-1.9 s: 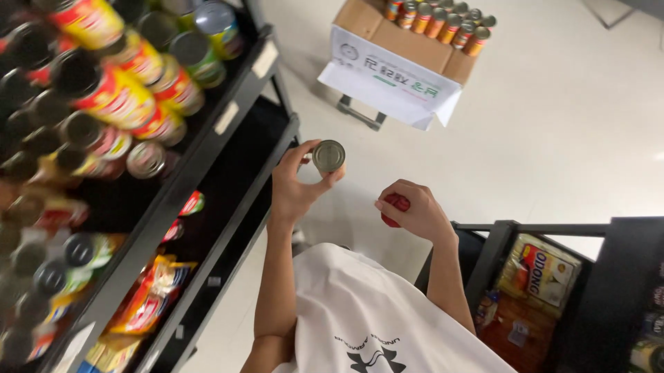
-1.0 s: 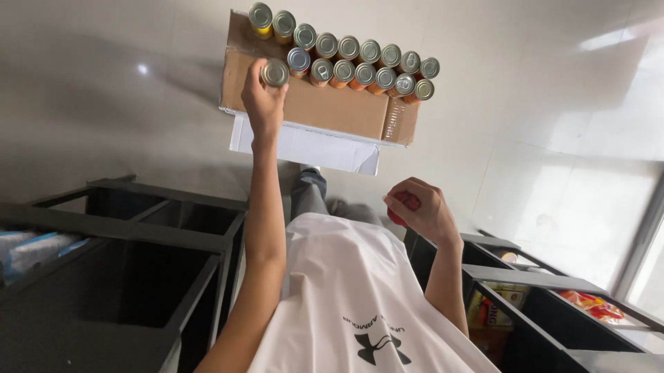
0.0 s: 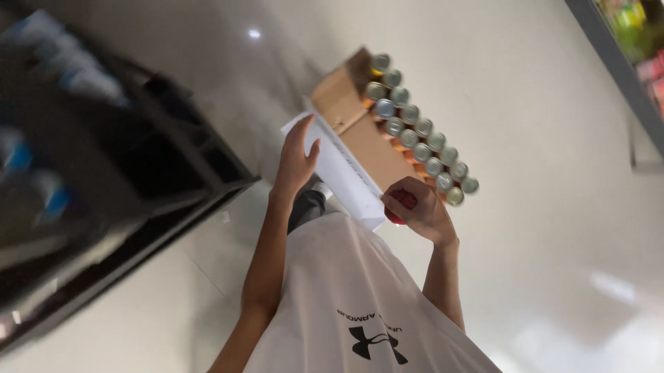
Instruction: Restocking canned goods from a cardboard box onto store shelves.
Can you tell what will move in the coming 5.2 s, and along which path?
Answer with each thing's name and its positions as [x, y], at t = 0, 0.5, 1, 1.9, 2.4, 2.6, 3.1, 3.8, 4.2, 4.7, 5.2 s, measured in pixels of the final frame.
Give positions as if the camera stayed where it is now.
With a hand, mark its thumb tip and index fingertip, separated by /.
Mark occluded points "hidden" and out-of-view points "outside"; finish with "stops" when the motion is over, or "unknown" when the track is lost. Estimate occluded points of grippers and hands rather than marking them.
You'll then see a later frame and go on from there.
red crumpled cloth: [399, 206] [262, 315] outside outside outside outside outside outside outside outside [367, 210]
orange-labelled can: hidden hidden hidden outside outside outside outside outside outside [242, 245] [328, 111]
left hand: [318, 142]/[311, 116] [175, 341]/[146, 335] outside outside outside outside outside outside outside [239, 273]/[235, 237] [335, 124]/[332, 94]
right hand: [383, 200]/[389, 197] [246, 329]/[250, 313] outside outside outside outside outside outside outside [259, 356]/[270, 353] [356, 197]/[364, 195]

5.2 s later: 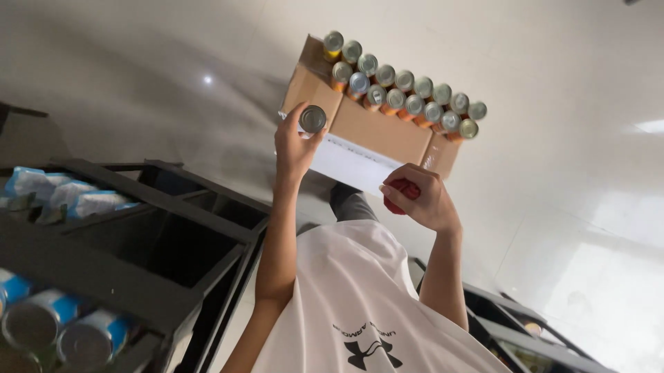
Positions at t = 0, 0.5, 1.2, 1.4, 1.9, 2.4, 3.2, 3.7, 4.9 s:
red crumpled cloth: [400, 196] [412, 111] [372, 126] [326, 170] outside outside outside outside outside
orange-labelled can: [312, 119] [320, 66] stops
left hand: [326, 128]/[308, 102] [325, 71]/[319, 45] [312, 113]/[288, 87] [284, 175]/[256, 155] outside outside outside outside outside
right hand: [383, 189]/[390, 183] [395, 106]/[400, 106] [354, 129]/[360, 123] [307, 180]/[313, 169] outside outside outside outside outside

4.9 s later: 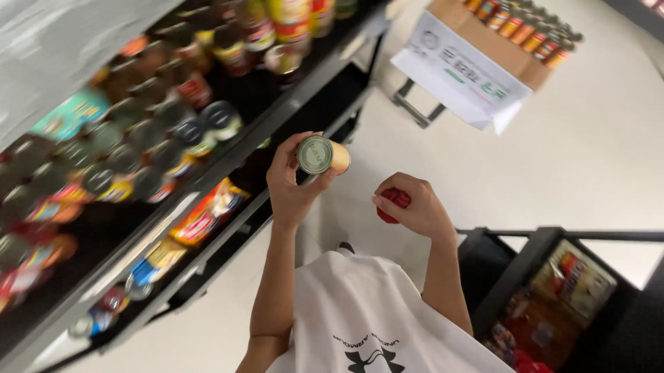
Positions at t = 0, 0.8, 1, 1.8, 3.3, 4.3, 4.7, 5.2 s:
red crumpled cloth: [392, 205] [541, 95] [565, 76] [647, 44] [395, 159] [90, 328] outside outside
orange-labelled can: [323, 155] [510, 28] [538, 25] [554, 49] hidden hidden hidden hidden
left hand: [334, 169]/[310, 134] [506, 51]/[512, 22] [533, 46]/[541, 21] [554, 59]/[552, 44] [370, 195]/[334, 197] outside outside outside
right hand: [375, 199]/[380, 194] [531, 82]/[533, 88] [557, 63]/[557, 70] [638, 34]/[634, 42] [389, 172]/[380, 167] [82, 349]/[79, 337] outside outside

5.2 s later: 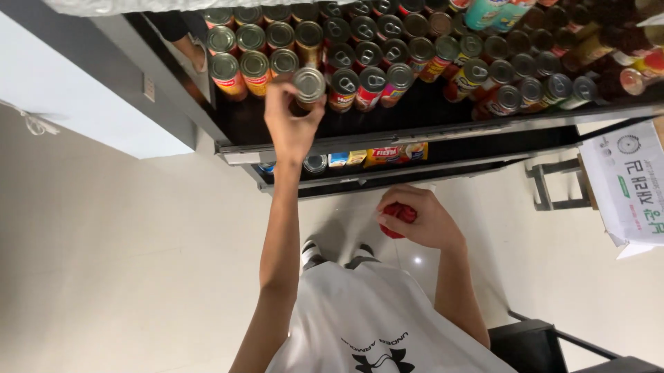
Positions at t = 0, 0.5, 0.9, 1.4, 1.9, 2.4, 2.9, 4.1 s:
red crumpled cloth: [397, 220] [540, 244] outside outside outside outside outside outside
orange-labelled can: [307, 87] [492, 130] outside outside outside outside outside hidden
left hand: [323, 97]/[297, 88] [496, 119]/[493, 98] outside outside outside outside outside outside/[647, 201]
right hand: [379, 219]/[382, 209] [526, 238]/[528, 229] outside outside outside outside outside outside

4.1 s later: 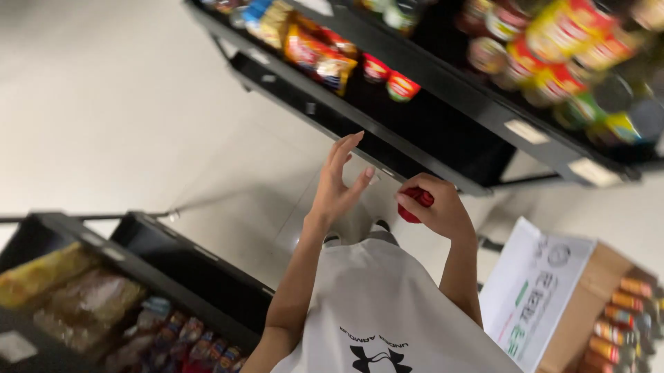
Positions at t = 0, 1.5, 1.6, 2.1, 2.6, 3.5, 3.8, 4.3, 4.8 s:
red crumpled cloth: [414, 204] outside outside outside [256, 119] outside outside outside outside
orange-labelled can: outside outside outside outside [301, 8] [584, 343] outside [612, 369] outside
left hand: [373, 169]/[361, 133] outside outside outside [278, 17]/outside [566, 351]/[627, 348] outside [596, 369]/[625, 372] [597, 364]/[628, 370]
right hand: [398, 199]/[402, 193] outside outside outside [255, 103]/[265, 105] [486, 371]/outside outside outside outside

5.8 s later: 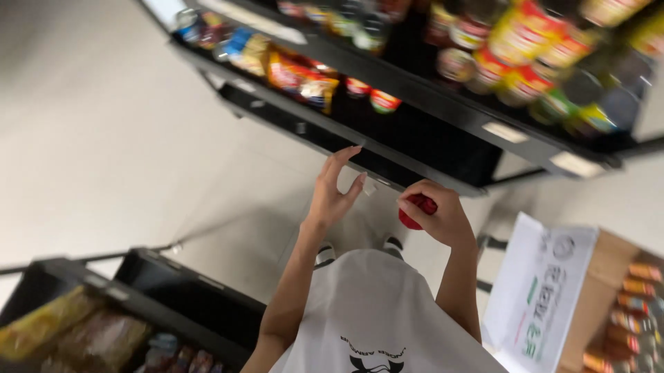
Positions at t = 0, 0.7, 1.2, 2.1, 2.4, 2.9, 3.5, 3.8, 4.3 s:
red crumpled cloth: [416, 210] [213, 69] outside [158, 16] [254, 116] [397, 297] outside outside outside
orange-labelled can: outside outside outside outside outside [459, 190] outside outside outside
left hand: [364, 176]/[357, 148] [148, 46]/[125, 23] outside outside [219, 6]/outside [437, 216]/[474, 190] [623, 325]/outside [627, 341]/[662, 341] [613, 338]/[643, 341]
right hand: [400, 206]/[402, 198] [196, 69]/[201, 65] outside [150, 7]/[159, 3] [249, 100]/[261, 101] [404, 278]/[409, 284] [611, 368]/outside outside outside

